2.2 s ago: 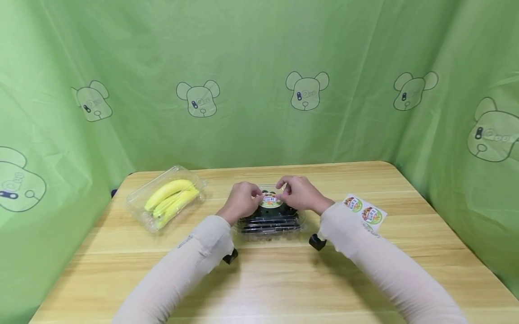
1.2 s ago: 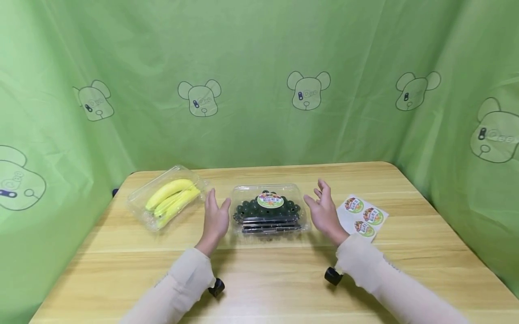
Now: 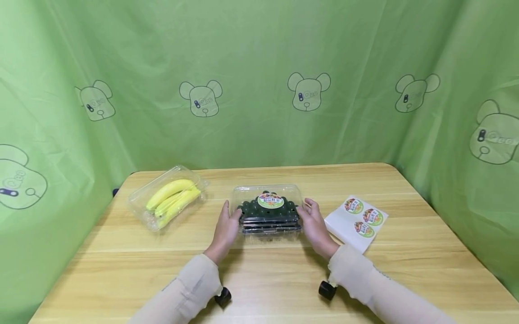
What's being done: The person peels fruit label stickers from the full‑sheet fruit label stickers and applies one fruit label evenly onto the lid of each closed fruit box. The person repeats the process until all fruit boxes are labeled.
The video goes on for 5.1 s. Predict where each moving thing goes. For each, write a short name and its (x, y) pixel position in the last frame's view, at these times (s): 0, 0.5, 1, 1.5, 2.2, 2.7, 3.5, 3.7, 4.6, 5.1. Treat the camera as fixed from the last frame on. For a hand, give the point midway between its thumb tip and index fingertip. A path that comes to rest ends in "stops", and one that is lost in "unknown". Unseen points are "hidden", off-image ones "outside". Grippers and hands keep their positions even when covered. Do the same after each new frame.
clear plastic box of dark grapes: (269, 212) (269, 212) (269, 212) (270, 210) (275, 200) (279, 193) (286, 189) (288, 188) (294, 182) (297, 178)
right hand: (314, 202) (314, 202) (313, 202) (313, 199) (320, 189) (323, 184) (329, 178) (331, 176) (339, 171) (342, 169)

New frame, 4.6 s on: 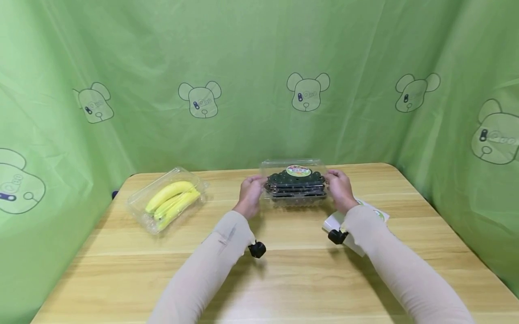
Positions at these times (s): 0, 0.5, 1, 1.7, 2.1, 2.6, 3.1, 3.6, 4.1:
clear plastic box of dark grapes: (294, 183) (298, 179) (302, 176) (306, 174) (308, 176) (307, 174) stops
left hand: (277, 177) (279, 176) (285, 175) (291, 176) (295, 177) (299, 175) (300, 174) (300, 174) (289, 170)
right hand: (339, 172) (342, 170) (346, 168) (348, 167) (348, 166) (347, 166) (348, 164) stops

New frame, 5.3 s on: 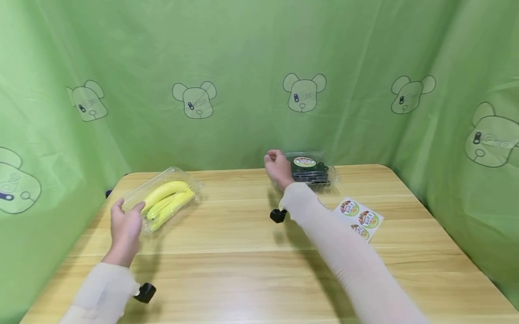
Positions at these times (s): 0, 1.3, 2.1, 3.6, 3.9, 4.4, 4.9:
clear plastic box of bananas: (164, 201) (163, 200) (169, 204) (170, 203) (170, 202) (175, 197) (189, 192)
left hand: (146, 198) (149, 210) (152, 212) (153, 210) (154, 209) (157, 204) (171, 197)
right hand: (280, 154) (244, 177) (229, 182) (217, 189) (218, 188) (222, 183) (235, 180)

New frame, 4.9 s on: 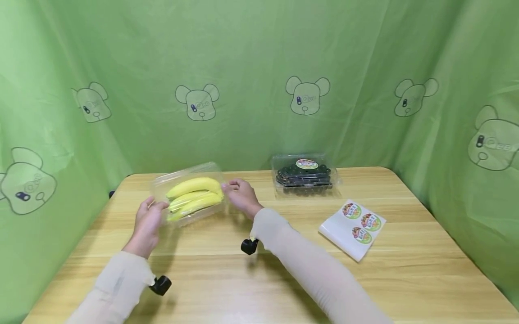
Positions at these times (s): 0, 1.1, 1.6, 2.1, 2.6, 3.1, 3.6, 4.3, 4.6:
clear plastic box of bananas: (191, 194) (222, 187) (241, 190) (253, 193) (260, 201) (261, 208) (263, 213) (263, 219) (263, 220)
left hand: (174, 199) (203, 189) (221, 189) (233, 191) (239, 196) (241, 203) (243, 206) (243, 211) (244, 212)
right hand: (238, 182) (269, 178) (290, 185) (304, 189) (310, 195) (311, 203) (312, 209) (312, 213) (312, 215)

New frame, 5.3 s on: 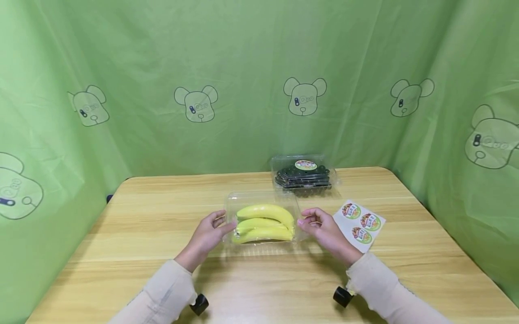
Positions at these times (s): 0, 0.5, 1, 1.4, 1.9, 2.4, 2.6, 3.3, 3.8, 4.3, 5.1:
right hand: (312, 217) (312, 218) (312, 219) (313, 220) (315, 220) (329, 213) (336, 212) (357, 210) (364, 212) (368, 215) (370, 223)

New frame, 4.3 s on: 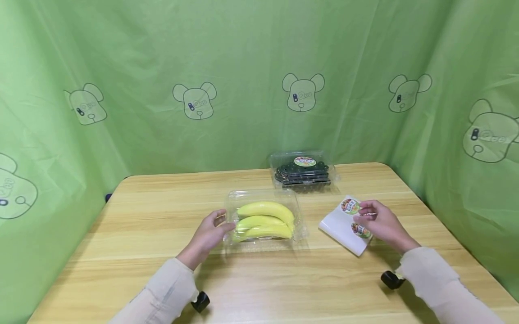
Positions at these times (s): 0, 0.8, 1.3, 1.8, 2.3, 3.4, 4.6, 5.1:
right hand: (366, 210) (369, 218) (369, 226) (368, 229) (367, 229) (367, 227) (365, 225) (363, 225)

